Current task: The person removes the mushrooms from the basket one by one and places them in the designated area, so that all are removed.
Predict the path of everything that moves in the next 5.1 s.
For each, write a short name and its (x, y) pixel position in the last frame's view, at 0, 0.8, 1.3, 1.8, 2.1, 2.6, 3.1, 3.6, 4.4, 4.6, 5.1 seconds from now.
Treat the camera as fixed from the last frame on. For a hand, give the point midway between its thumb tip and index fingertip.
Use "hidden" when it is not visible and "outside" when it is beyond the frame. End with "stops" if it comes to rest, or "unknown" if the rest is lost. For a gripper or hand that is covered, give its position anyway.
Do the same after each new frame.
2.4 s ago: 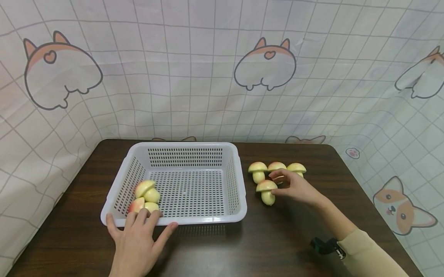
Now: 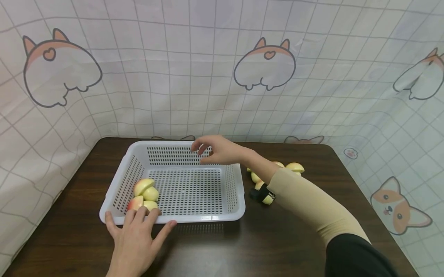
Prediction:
yellow toy mushroom with red-tinted cap: (146, 189) (146, 189) (146, 189) (146, 189) (149, 189) (157, 193) (164, 192) (168, 193) (171, 189) (173, 186) (180, 182)
right hand: (197, 156) (172, 167) (157, 176) (151, 186) (151, 187) (157, 187) (163, 188) (165, 191) (167, 188) (168, 185) (174, 182)

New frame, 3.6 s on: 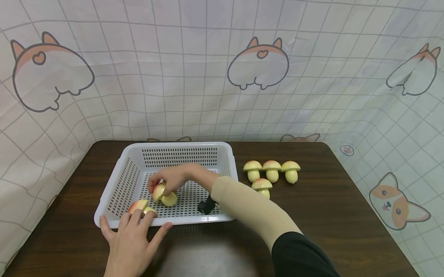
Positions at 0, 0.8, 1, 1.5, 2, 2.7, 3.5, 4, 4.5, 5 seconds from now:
yellow toy mushroom with red-tinted cap: (163, 195) (166, 191) (168, 188) (174, 183) (182, 183) (196, 177) (215, 171) (227, 171) (240, 171) (254, 173)
right hand: (161, 193) (162, 190) (163, 187) (169, 184) (176, 184) (189, 178) (208, 171) (220, 170) (232, 168) (247, 170)

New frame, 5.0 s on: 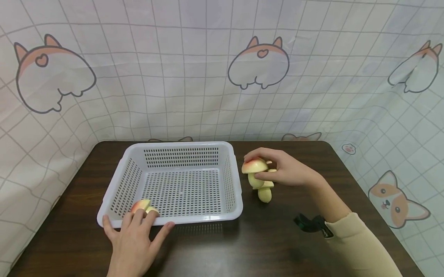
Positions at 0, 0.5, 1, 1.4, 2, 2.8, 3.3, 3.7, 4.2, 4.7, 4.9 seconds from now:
yellow toy mushroom with red-tinted cap: (255, 172) (271, 178) (280, 181) (286, 184) (286, 189) (285, 190) (284, 187) (286, 187) (285, 188) (285, 187) (289, 187)
right hand: (248, 169) (264, 173) (273, 176) (278, 179) (277, 182) (279, 182) (280, 180) (281, 179) stops

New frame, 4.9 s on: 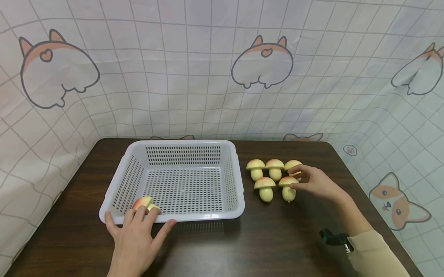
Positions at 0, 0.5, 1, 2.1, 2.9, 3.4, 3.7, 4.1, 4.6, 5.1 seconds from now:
yellow toy mushroom with red-tinted cap: (146, 205) (146, 205) (146, 205) (146, 205) (146, 205) (146, 205) (146, 205) (148, 205) (159, 205) (169, 205)
right hand: (286, 178) (282, 168) (261, 153) (197, 154) (163, 174) (159, 187) (158, 190) (155, 196) (160, 203) (166, 205)

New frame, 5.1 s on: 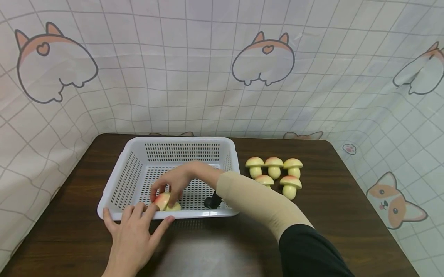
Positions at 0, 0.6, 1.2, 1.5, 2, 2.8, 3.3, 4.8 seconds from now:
yellow toy mushroom with red-tinted cap: (167, 202) (173, 202) (179, 201) (181, 200) (184, 193) (208, 176) (225, 171) (282, 170)
right hand: (164, 202) (171, 201) (176, 202) (177, 200) (180, 191) (203, 174) (220, 170) (278, 166)

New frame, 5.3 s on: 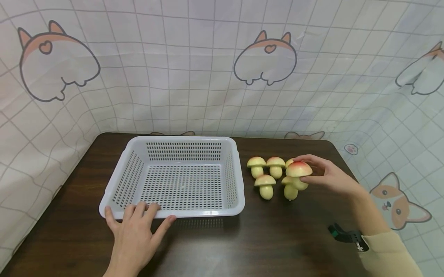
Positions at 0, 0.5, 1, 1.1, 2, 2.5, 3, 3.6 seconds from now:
yellow toy mushroom with red-tinted cap: (299, 174) (311, 178) (316, 185) (315, 185) (307, 188) (307, 188) (308, 188) hidden
right hand: (293, 170) (306, 171) (311, 177) (309, 178) (303, 181) stops

